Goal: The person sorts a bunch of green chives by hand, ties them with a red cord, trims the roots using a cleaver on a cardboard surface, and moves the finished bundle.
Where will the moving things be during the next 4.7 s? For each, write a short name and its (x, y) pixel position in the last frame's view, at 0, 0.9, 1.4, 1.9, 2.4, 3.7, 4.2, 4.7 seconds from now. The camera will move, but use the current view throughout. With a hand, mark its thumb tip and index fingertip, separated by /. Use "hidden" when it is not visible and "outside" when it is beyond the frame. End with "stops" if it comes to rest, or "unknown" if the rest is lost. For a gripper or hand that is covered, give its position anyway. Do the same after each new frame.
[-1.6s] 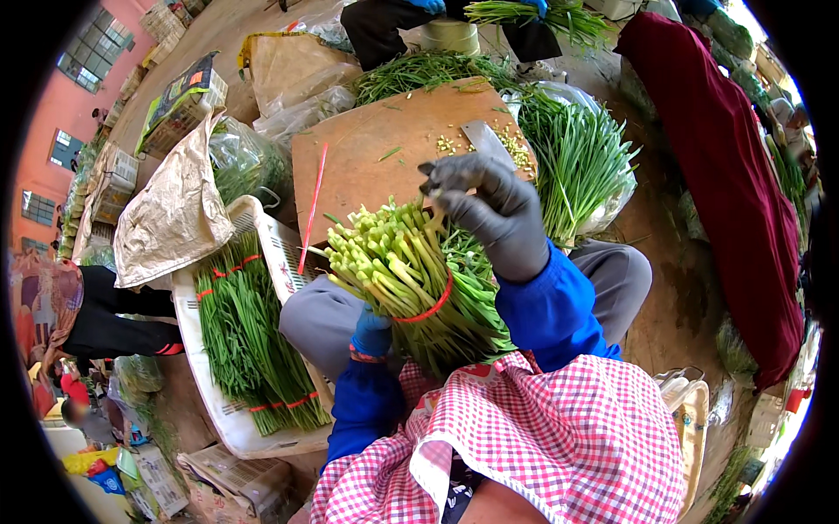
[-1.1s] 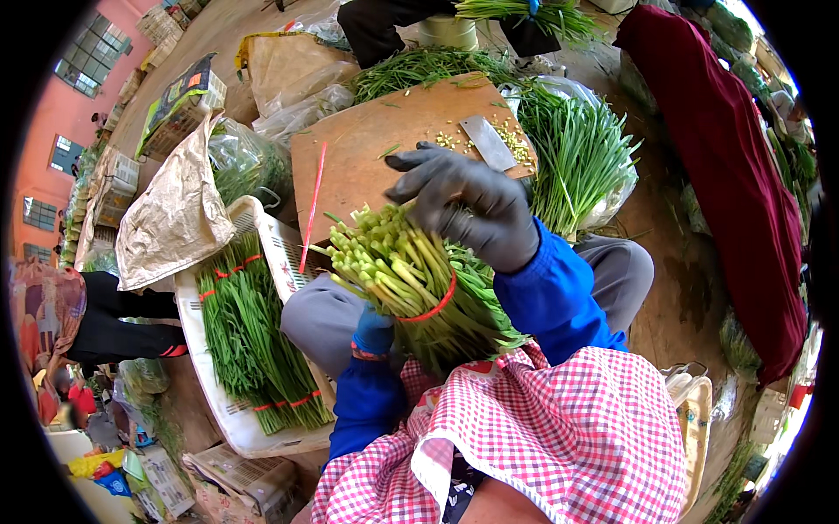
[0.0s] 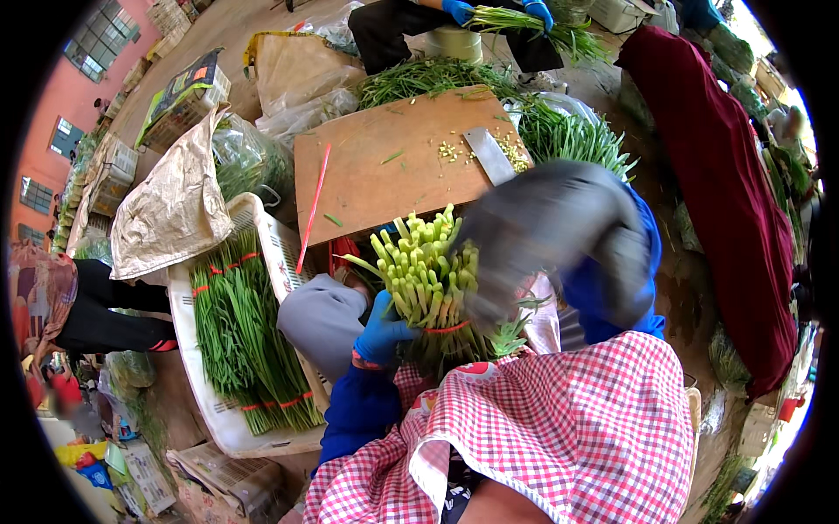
chive bundle tied with red cord: (439, 299) (447, 306) (449, 287) (373, 247) (405, 268) (401, 271) (401, 279) (391, 272)
single green chive stalk: hidden hidden (517, 81) (676, 119) hidden hidden hidden hidden
left hand: (419, 328)/(419, 282) (426, 340)/(421, 284) (423, 310)/(417, 263) (334, 245)/(342, 229) (369, 258)/(372, 238) (380, 269)/(376, 247) (380, 275)/(373, 255) (373, 270)/(364, 253)
right hand: (587, 307)/(497, 275) (398, 228)/(399, 219) outside outside (379, 221)/(343, 184) (377, 202)/(362, 165) (367, 179)/(363, 177) unknown

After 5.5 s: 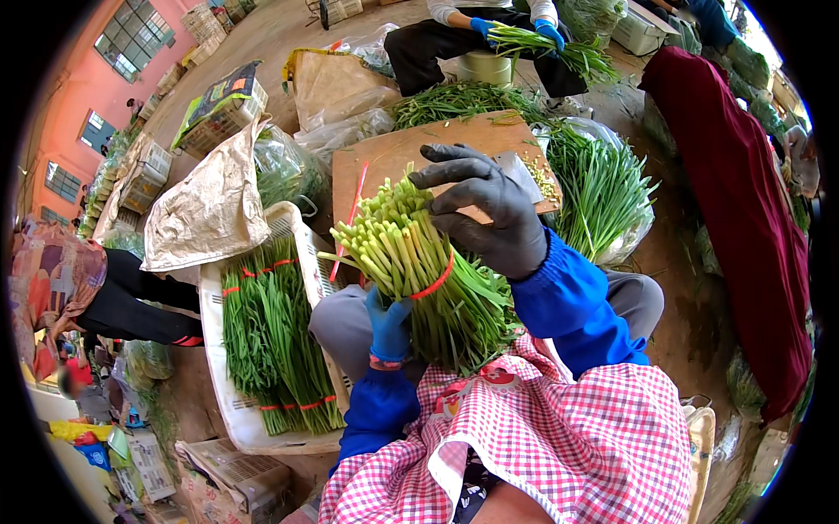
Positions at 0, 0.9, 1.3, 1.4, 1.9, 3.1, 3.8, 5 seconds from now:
chive bundle tied with red cord: (430, 278) (429, 299) (427, 307) (429, 307) (439, 307) (457, 304) (457, 306) (461, 316)
left hand: (405, 299)/(403, 276) (405, 328)/(386, 285) (403, 314)/(416, 301) (407, 312)/(420, 307) (419, 325)/(407, 298) (438, 329)/(428, 286) (442, 334)/(433, 290) (445, 340)/(435, 290)
right hand: (436, 225)/(432, 208) (489, 180)/(472, 184) (454, 223)/(437, 205) (450, 226)/(433, 208) (457, 221)/(448, 212) (457, 247)/(447, 230) (460, 236)/(456, 234) (453, 253)/(437, 245)

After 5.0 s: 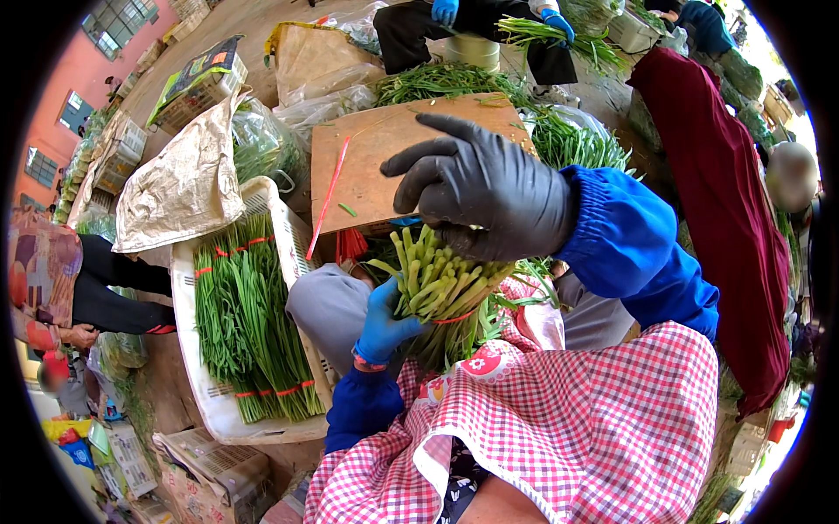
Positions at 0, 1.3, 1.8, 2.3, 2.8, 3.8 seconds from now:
chive bundle tied with red cord: (448, 296) (452, 289) (454, 274) (458, 259) (441, 253) (434, 258)
single green chive stalk: hidden hidden hidden (435, 170) (425, 4) hidden
left hand: (432, 322)/(421, 269) (425, 313)/(420, 263) (428, 298)/(424, 244) (435, 283)/(431, 238) (440, 266)/(434, 221) (409, 285)/(396, 234)
right hand: (452, 227)/(436, 218) (454, 226)/(431, 215) (433, 187)/(425, 176) (443, 144)/(439, 132) outside (448, 197)/(430, 182)

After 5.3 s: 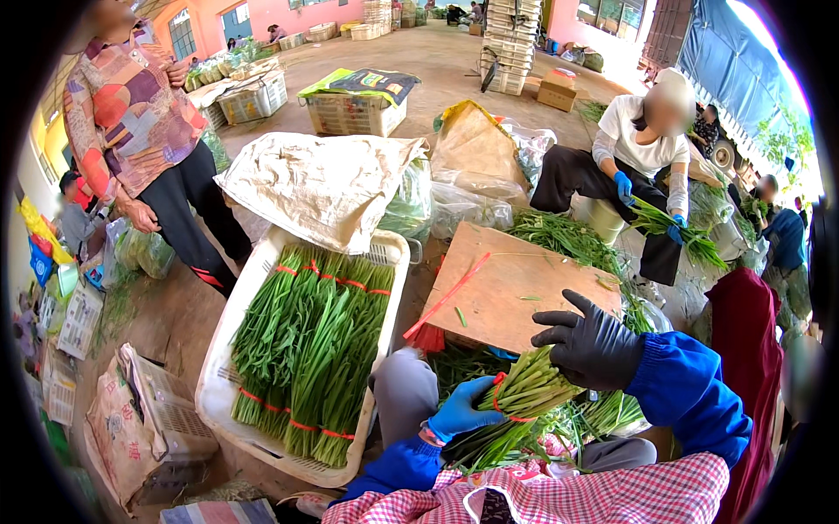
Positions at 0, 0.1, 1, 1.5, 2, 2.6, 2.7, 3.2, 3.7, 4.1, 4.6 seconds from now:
chive bundle tied with red cord: (518, 406) (515, 404) (503, 394) (507, 384) (473, 365) (535, 323) (536, 332) (496, 345) (498, 357) (498, 361) (500, 367)
left hand: (505, 419)/(506, 378) (502, 418)/(502, 377) (486, 408)/(483, 371) (495, 394)/(490, 367) (449, 363)/(450, 344) (468, 352)/(471, 322) (460, 341)/(462, 302) (481, 337)/(490, 303) (488, 358)/(479, 331) (497, 367)/(479, 337) (505, 374)/(493, 346)
right hand: (566, 369)/(563, 362) (562, 366)/(559, 359) (633, 403)/(620, 384) (595, 514)/(571, 491) (596, 305)/(620, 251) (542, 366)/(538, 336) (548, 376)/(538, 348) (527, 386)/(512, 358) (570, 312)/(581, 277) (513, 365)/(552, 270) (521, 375)/(516, 329)

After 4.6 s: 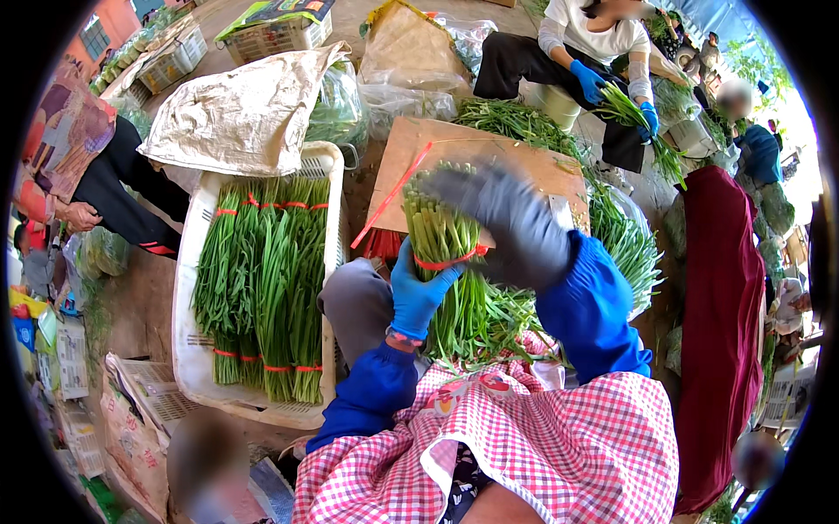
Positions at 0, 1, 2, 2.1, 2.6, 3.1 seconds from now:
chive bundle tied with red cord: (452, 262) (290, 203) (320, 234) (326, 233) (328, 240) (320, 242)
left hand: (459, 270)/(440, 239) (204, 285)/(212, 249) (232, 265)/(244, 229) (236, 263)/(249, 230) (250, 272)/(260, 237) (244, 281)/(252, 243)
right hand: (465, 268)/(443, 209) (490, 311)/(475, 311) (410, 243)/(396, 229) (406, 247)/(393, 233) (382, 237)/(377, 237) (359, 233)/(357, 250)

